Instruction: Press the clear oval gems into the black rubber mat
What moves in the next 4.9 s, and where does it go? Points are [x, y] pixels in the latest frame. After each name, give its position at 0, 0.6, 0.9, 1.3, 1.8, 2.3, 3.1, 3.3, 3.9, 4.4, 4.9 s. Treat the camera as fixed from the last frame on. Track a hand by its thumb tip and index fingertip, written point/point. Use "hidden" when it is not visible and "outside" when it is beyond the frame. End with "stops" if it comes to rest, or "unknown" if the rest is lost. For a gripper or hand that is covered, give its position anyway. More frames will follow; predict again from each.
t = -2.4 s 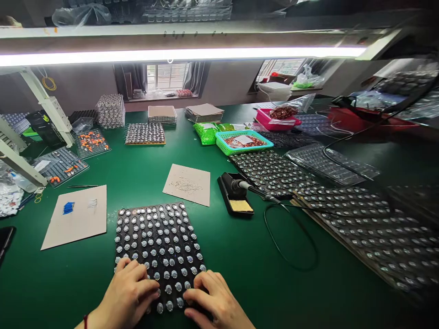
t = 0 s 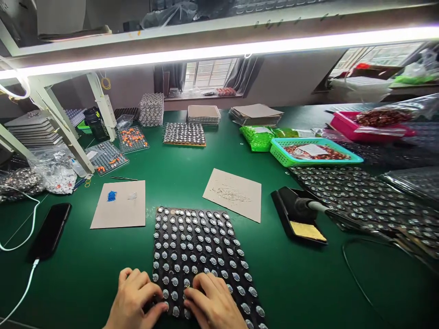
left hand: [158, 297]/[159, 300] [158, 304]/[158, 300] [169, 305]/[165, 306] [168, 313]/[162, 303] [152, 292]/[157, 292] [152, 278]/[158, 277] [152, 267]/[157, 268] [152, 267]/[156, 271] [154, 258]/[160, 259] [152, 239]/[158, 238] [138, 224]/[142, 222]
right hand: [193, 295]/[187, 299] [193, 293]/[186, 293] [182, 296]/[177, 298] [184, 296]/[176, 299] [174, 295]/[166, 297] [175, 270]/[168, 270] [185, 252]/[178, 254] [184, 256]/[178, 258] [175, 247]/[169, 249] [176, 239]/[170, 240] [171, 235]/[167, 236]

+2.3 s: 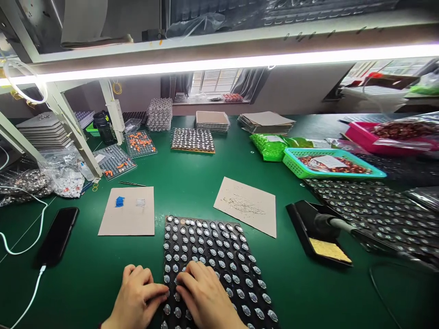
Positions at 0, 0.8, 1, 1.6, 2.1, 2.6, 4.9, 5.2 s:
black smartphone: [58, 237] [58, 237] [58, 237] [58, 237] [58, 237] [58, 237] hidden [184, 311]
left hand: [162, 291]/[169, 291] [162, 279]/[167, 281] [162, 279]/[167, 284] [163, 270]/[170, 271] [162, 248]/[168, 248] [147, 231]/[151, 229] unknown
right hand: [186, 284]/[179, 284] [197, 265]/[190, 267] [195, 269]/[190, 271] [186, 259]/[180, 261] [187, 250]/[181, 251] [181, 246]/[177, 246] unknown

